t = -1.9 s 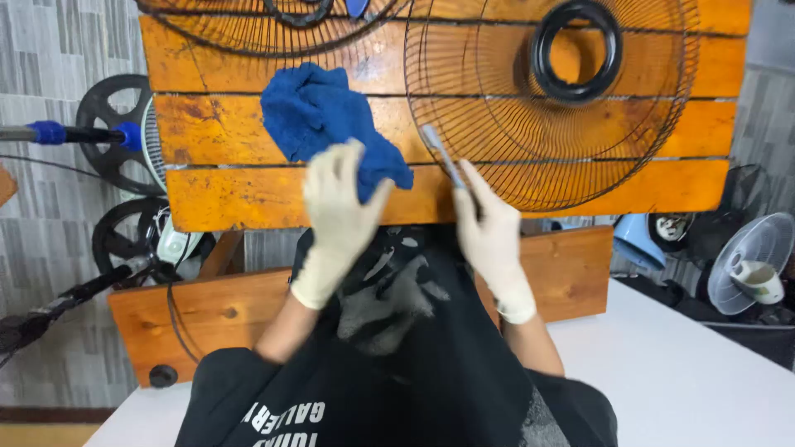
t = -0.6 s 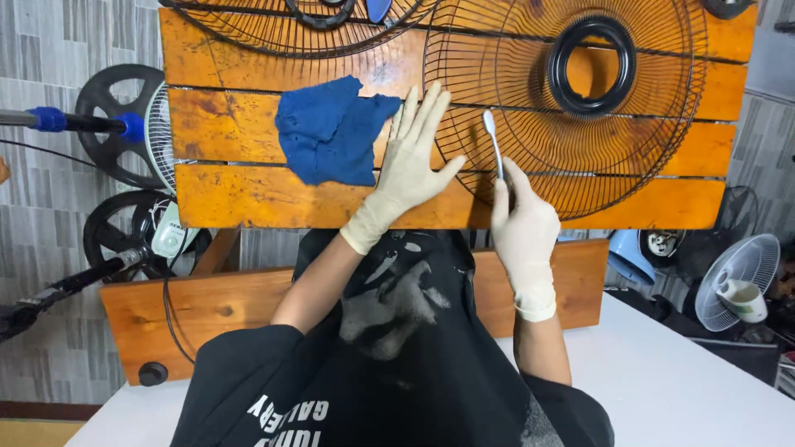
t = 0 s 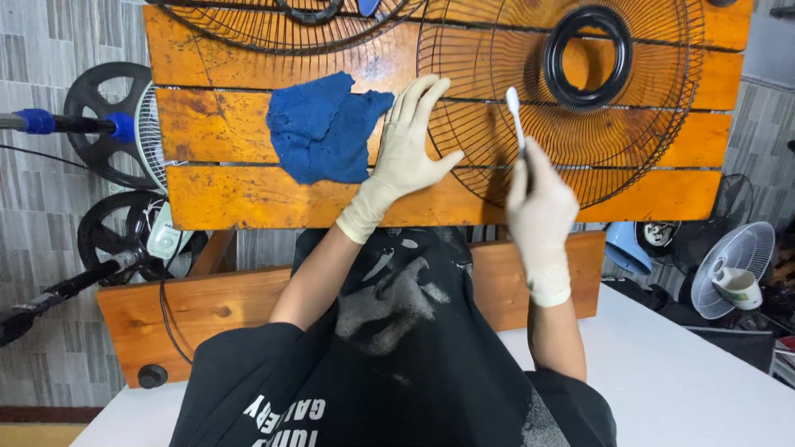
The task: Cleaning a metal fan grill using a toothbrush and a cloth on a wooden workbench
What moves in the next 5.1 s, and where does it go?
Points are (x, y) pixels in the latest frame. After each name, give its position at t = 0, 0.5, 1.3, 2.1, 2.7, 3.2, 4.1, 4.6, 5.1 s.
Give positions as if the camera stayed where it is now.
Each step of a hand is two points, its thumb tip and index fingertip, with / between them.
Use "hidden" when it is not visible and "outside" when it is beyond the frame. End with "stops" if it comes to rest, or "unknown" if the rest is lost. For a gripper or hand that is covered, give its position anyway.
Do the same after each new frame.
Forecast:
white and blue toothbrush: (518, 124) (509, 120) (493, 122) (458, 125) (457, 122) (505, 98) (501, 94) (489, 95) (462, 102)
left hand: (460, 151)/(447, 82) (452, 155)/(448, 84) (451, 157)/(450, 82) (452, 152)/(444, 80) (447, 159)/(446, 78) stops
right hand: (522, 164)/(528, 139) (517, 159)/(519, 137) (500, 155)/(498, 143) (464, 162)/(470, 139) (460, 161)/(466, 144) (505, 138)/(510, 115) (505, 133)/(509, 110) (490, 132)/(492, 117) (467, 142)/(470, 125)

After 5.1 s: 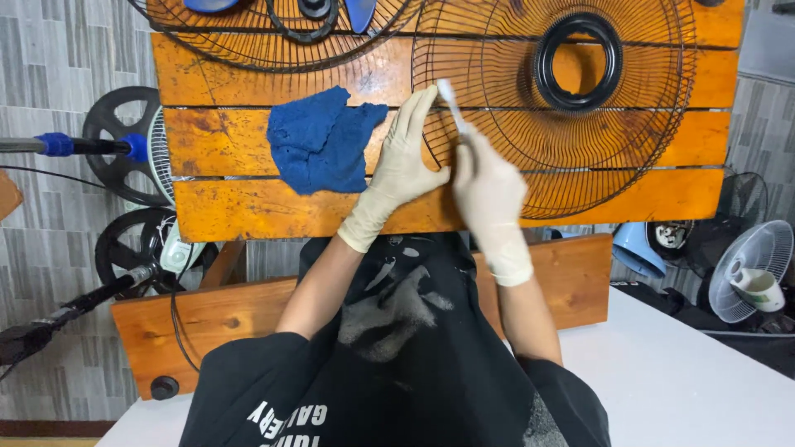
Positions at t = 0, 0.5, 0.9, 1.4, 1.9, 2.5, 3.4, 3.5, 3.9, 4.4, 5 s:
white and blue toothbrush: (455, 112) (467, 101) (449, 95) (483, 86) (481, 101) (503, 120) (381, 197) (394, 198) (516, 132) (464, 146) (514, 129)
blue cloth: (322, 142) (322, 142) (322, 142) (322, 142) (322, 142) (322, 142) (376, 156) (382, 160) (331, 129) (316, 140) (316, 140)
left hand: (444, 170)/(436, 90) (447, 170)/(436, 89) (449, 166)/(438, 89) (447, 170)/(440, 95) (457, 179)/(449, 116) (482, 191)/(468, 150) (358, 149)/(367, 136) (361, 147)/(370, 140) (328, 128)/(293, 86) (470, 163)/(452, 101) (468, 160)/(453, 107)
right hand: (461, 149)/(463, 133) (468, 137)/(469, 127) (455, 133)/(457, 116) (483, 125)/(486, 109) (485, 138)/(490, 121) (513, 156)/(513, 135) (391, 204)/(372, 188) (406, 203)/(385, 190) (518, 173)/(526, 140) (474, 189)/(475, 157) (520, 172)/(526, 142)

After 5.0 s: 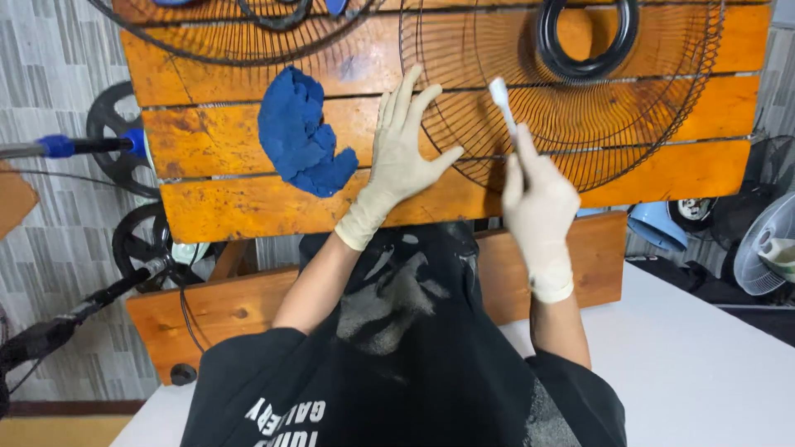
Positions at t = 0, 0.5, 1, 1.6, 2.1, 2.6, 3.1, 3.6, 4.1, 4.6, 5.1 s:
white and blue toothbrush: (507, 112) (510, 122) (508, 135) (504, 113) (497, 110) (492, 112) (461, 129) (444, 133) (447, 138) (454, 148) (456, 146)
left hand: (460, 146)/(439, 90) (458, 153)/(430, 81) (468, 162)/(433, 84) (463, 167)/(435, 85) (462, 167)/(433, 85) (461, 170)/(430, 89) (464, 171)/(431, 89) (457, 164)/(430, 90) (458, 173)/(435, 97) (465, 174)/(435, 98) (465, 175)/(436, 96)
right hand: (515, 158)/(521, 125) (520, 169)/(526, 137) (522, 178)/(521, 147) (509, 159)/(510, 130) (504, 157)/(507, 127) (498, 156)/(500, 126) (474, 168)/(468, 141) (452, 174)/(452, 148) (460, 180)/(459, 153) (465, 191)/(463, 164) (468, 188)/(465, 161)

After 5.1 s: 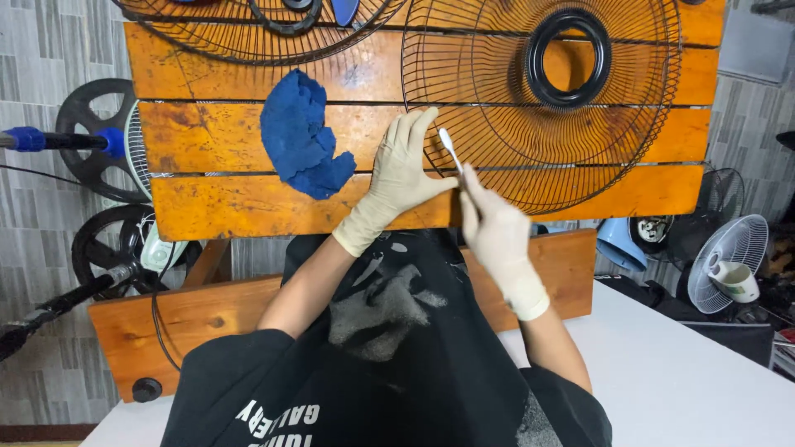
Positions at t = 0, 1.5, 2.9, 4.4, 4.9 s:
white and blue toothbrush: (453, 154) (475, 93) (477, 137) (450, 145) (458, 165)
left hand: (458, 183)/(437, 108) (462, 179)/(438, 106) (460, 180)/(434, 111) (455, 177)/(433, 128) (454, 172)/(427, 143)
right hand: (463, 194)/(462, 169) (487, 136)/(485, 104) (490, 179)/(488, 150) (467, 181)/(461, 153) (477, 202)/(468, 176)

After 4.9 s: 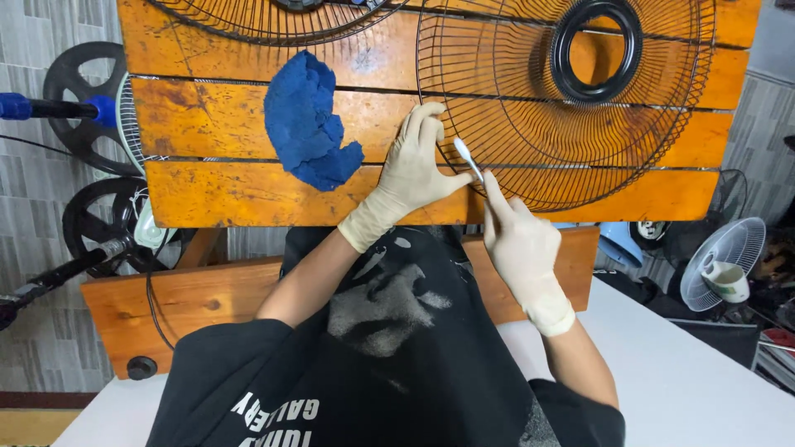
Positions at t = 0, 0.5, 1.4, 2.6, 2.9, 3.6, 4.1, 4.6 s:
white and blue toothbrush: (472, 164) (487, 185) (372, 200) (515, 142) (500, 116) (510, 154) (497, 147) (482, 150)
blue cloth: (306, 122) (306, 122) (339, 155) (286, 120) stops
black wire fan grill with center ring: (575, 61) (575, 61) (575, 61) (582, 75) stops
left hand: (466, 169)/(441, 138) (455, 174)/(442, 114) (314, 110)/(329, 154) (487, 156)/(464, 75) (483, 154)/(460, 77) (484, 153)/(459, 77) (479, 172)/(451, 75) (481, 170)/(450, 75)
right hand: (490, 203)/(483, 176) (501, 222)/(498, 192) (391, 220)/(363, 198) (514, 187)/(523, 158) (503, 163)/(515, 134) (514, 197)/(521, 174) (501, 191)/(507, 168) (487, 188)/(497, 161)

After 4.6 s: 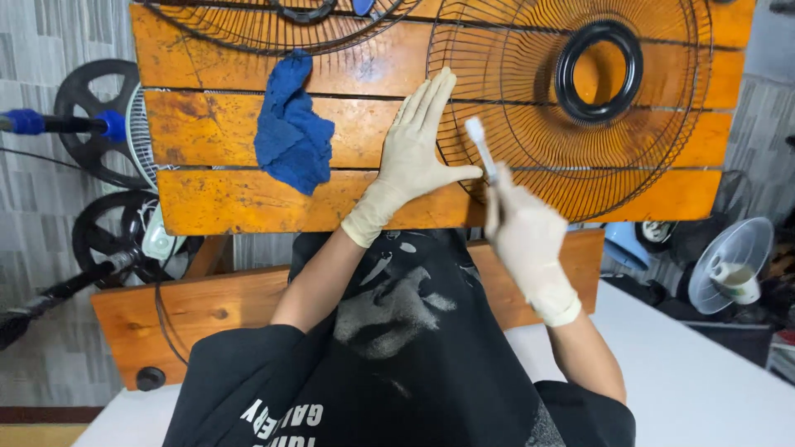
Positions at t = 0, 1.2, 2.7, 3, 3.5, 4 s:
white and blue toothbrush: (484, 151) (476, 168) (489, 123) (464, 123) (511, 114) (494, 103)
right hand: (490, 189)/(500, 162) (483, 207)/(488, 180) (489, 163)/(501, 136) (468, 163)/(478, 137) (510, 154)/(521, 130) (497, 144)/(509, 119)

